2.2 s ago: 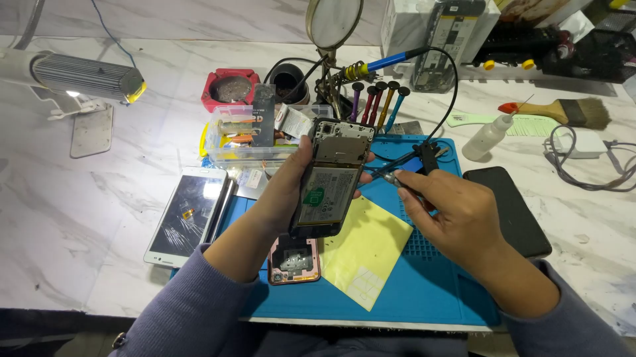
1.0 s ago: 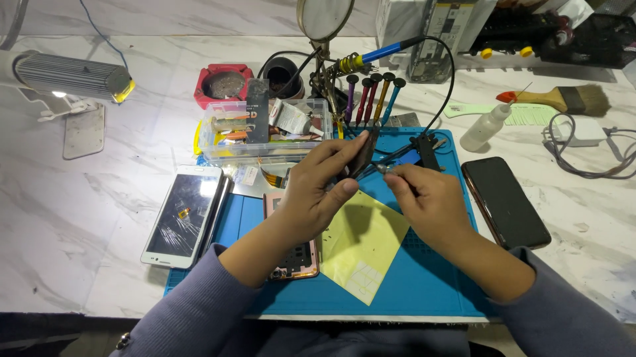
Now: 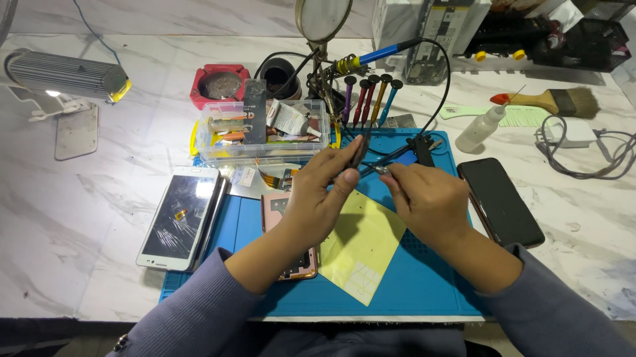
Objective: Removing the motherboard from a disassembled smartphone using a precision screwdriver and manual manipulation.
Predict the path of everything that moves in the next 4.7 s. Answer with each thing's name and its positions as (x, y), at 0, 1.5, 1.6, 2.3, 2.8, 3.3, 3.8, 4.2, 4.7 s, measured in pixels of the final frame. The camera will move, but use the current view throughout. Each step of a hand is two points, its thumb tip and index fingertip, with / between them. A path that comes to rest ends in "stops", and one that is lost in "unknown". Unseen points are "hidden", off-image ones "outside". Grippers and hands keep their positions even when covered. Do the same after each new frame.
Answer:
opened smartphone with exposed battery: (359, 155) (345, 189) (345, 189) (344, 189) (342, 189) (351, 203) (360, 265) (355, 271) (355, 270)
silver precision screwdriver: (384, 172) (394, 175) (390, 174) (390, 177) (403, 183) (433, 189) (442, 180) (416, 209) (394, 223)
metal motherboard shield plate: hidden (357, 151) (358, 153) (355, 154) (354, 153) (354, 164) (377, 227) (371, 231) hidden
left hand: (353, 170)/(358, 138) (340, 151)/(367, 170) (343, 154)/(366, 172) (335, 150)/(365, 171) (334, 149)/(362, 171) (326, 151)/(376, 164) (376, 220)/(381, 215) (373, 233)/(378, 219) (371, 239)/(380, 229)
right hand: (384, 174)/(389, 169) (401, 166)/(400, 201) (397, 169)/(394, 188) (397, 177)/(397, 184) (392, 187)/(397, 169) (410, 192)/(439, 149) (439, 175)/(473, 132) (416, 205)/(431, 170) (383, 232)/(402, 211)

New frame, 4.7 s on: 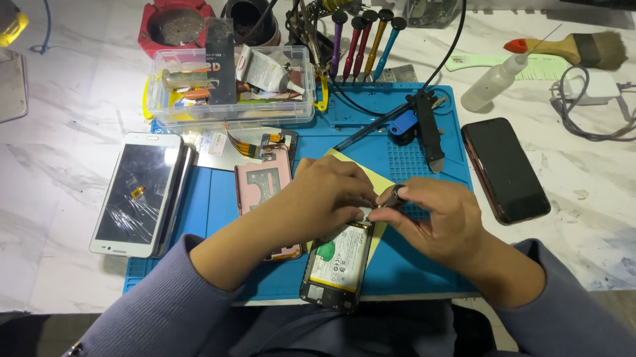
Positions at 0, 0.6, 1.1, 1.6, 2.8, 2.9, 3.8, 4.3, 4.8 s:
silver precision screwdriver: (390, 200) (394, 203) (397, 210) (399, 214) (403, 212) (402, 216) (400, 220) (403, 210) (394, 211)
left hand: (361, 215)/(372, 203) (382, 226)/(392, 216) (385, 227)/(389, 220) (389, 230)/(395, 224) (387, 229)/(398, 223) (388, 229)/(399, 223) (386, 231)/(388, 237) (387, 226)/(397, 216) (390, 224)/(401, 209)
right hand: (376, 210)/(401, 186) (371, 214)/(396, 195) (374, 222)/(398, 209) (390, 219)/(405, 217) (391, 219)/(409, 220) (391, 224)/(407, 225) (389, 226)/(404, 228) (389, 217)/(407, 214) (380, 219)/(397, 213)

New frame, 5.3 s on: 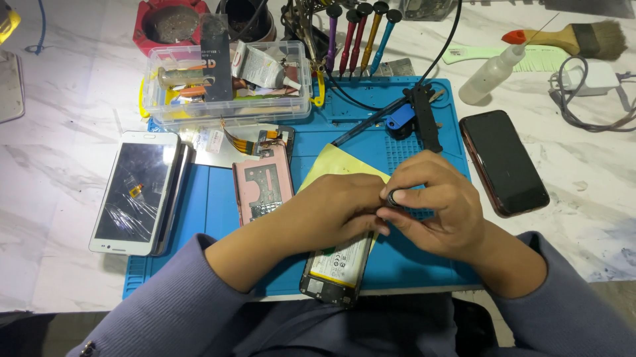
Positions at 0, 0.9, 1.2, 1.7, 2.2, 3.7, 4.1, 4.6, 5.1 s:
silver precision screwdriver: (390, 199) (386, 208) (385, 204) (400, 208) (402, 202) (400, 199) (388, 203) (411, 155) (406, 156)
left hand: (388, 223)/(390, 214) (389, 221)/(387, 219) (402, 230)/(391, 208) (395, 219)/(388, 220) (392, 216)/(381, 219) (381, 215)/(382, 223) (380, 226)/(382, 208) (336, 195)/(340, 186) (336, 212)/(341, 187)
right hand: (380, 210)/(393, 202) (382, 210)/(391, 204) (389, 203)/(398, 190) (392, 213)/(408, 215) (395, 208)/(414, 207) (387, 207)/(408, 202) (375, 209)/(390, 195) (405, 153)/(435, 111) (399, 151)/(424, 112)

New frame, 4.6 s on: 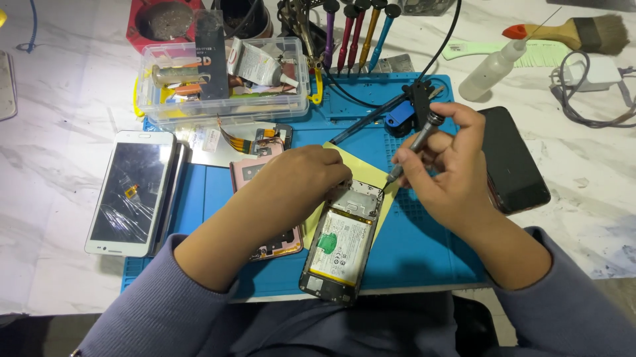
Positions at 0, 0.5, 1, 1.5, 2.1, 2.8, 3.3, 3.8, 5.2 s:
silver precision screwdriver: (410, 153) (405, 154) (405, 155) (408, 151) (405, 152) (393, 175) (389, 255) (370, 263) (374, 279)
metal motherboard shield plate: (359, 200) (359, 200) (359, 200) (359, 200) (359, 200) (359, 200) (359, 200) (357, 207) (370, 176)
left hand: (335, 194)/(339, 185) (334, 211)/(339, 186) (334, 211)/(341, 185) (334, 211)/(340, 185) (336, 214)/(342, 185) (331, 213)/(340, 186) (328, 214)/(343, 189) (328, 213)/(340, 191) (333, 179)/(342, 182)
right hand: (404, 151)/(434, 109) (399, 149)/(424, 109) (400, 146)/(427, 107) (403, 144)/(435, 106) (399, 145)/(424, 107) (382, 178)/(412, 130) (387, 266)/(376, 260) (369, 300)/(368, 284) (370, 300)/(368, 298)

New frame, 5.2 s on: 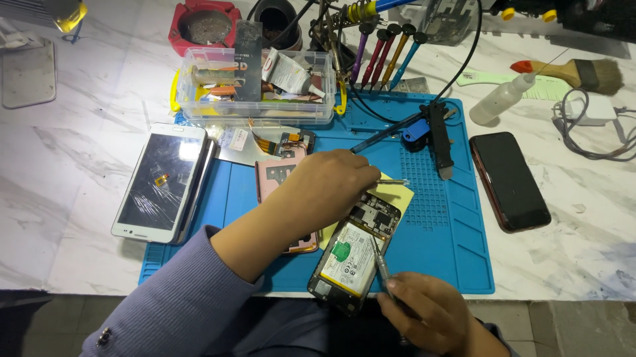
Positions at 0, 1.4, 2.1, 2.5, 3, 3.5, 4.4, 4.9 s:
opened smartphone with exposed battery: (354, 254) (377, 227) stops
silver precision screwdriver: (387, 281) (415, 259) (414, 258) (414, 259) (413, 256) (413, 255) (418, 265) (447, 278)
metal motherboard shield plate: (391, 182) (354, 162) (364, 180) (366, 193) (367, 197) (366, 174) (353, 163) (345, 175)
left hand: (354, 183)/(362, 187) (320, 174)/(339, 165) (318, 170)/(351, 164) (347, 196)/(384, 170) (346, 194)/(361, 182) (345, 157)/(350, 167) (343, 160)/(351, 151) (318, 161)/(323, 160)
right hand: (381, 301)/(381, 299) (401, 290)/(398, 263) (402, 290)/(400, 261) (402, 292)/(400, 263) (397, 294)/(400, 278) (397, 293)/(401, 276) (401, 295)/(406, 276) (441, 285)/(447, 275)

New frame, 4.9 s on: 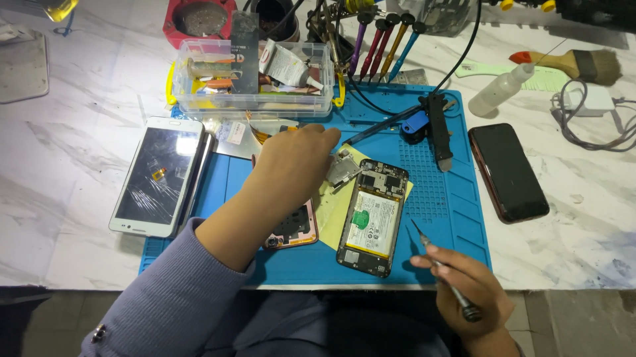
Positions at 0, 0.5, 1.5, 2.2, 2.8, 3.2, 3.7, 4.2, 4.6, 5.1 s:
opened smartphone with exposed battery: (373, 218) (377, 224) (378, 221) (378, 221) (375, 219) (378, 203) (377, 201) (374, 207) stops
silver precision screwdriver: (443, 270) (430, 274) (415, 269) (401, 269) (394, 263) (405, 262) (413, 256) (407, 268) (411, 265) (411, 263)
left hand: (314, 157)/(319, 155) (372, 239)/(389, 231) (369, 246)/(387, 234) (366, 245)/(386, 233) (375, 258)/(388, 243) (401, 267)/(397, 271) (409, 273)/(419, 248) (394, 266)/(407, 268) (397, 268)/(411, 269) (398, 267)/(406, 264)
right hand: (437, 278)/(443, 267) (422, 276)/(475, 288) (390, 265)/(451, 274) (380, 271)/(404, 268) (393, 271)/(406, 252) (419, 289)/(414, 256) (436, 287)/(427, 247) (436, 301)/(420, 268) (435, 291)/(423, 257) (433, 294)/(421, 260)

